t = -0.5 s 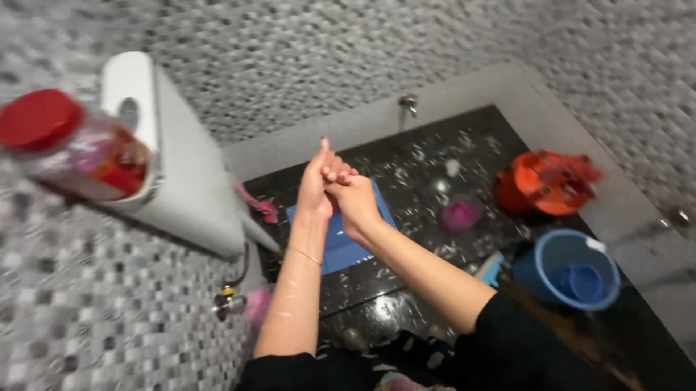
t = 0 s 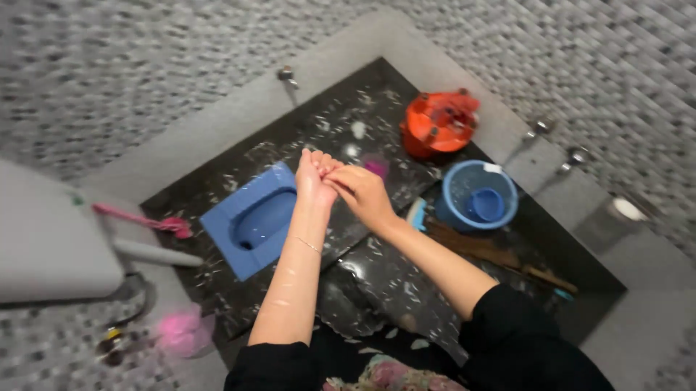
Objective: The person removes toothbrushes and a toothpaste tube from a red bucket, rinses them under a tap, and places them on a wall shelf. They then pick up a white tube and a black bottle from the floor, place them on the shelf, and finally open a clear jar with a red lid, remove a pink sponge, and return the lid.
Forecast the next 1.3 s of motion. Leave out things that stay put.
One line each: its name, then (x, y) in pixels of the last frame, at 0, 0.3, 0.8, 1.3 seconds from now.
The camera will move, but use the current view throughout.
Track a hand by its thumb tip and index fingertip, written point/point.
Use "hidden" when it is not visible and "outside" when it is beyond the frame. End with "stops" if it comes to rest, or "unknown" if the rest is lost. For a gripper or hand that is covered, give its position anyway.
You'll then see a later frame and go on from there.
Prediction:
left hand: (302, 148)/(312, 167) (388, 149)/(411, 150) (519, 155)/(543, 164) (605, 195)/(614, 203)
right hand: (329, 185)/(325, 179) (454, 164)/(439, 154) (625, 204)/(611, 197) (674, 232)/(664, 225)

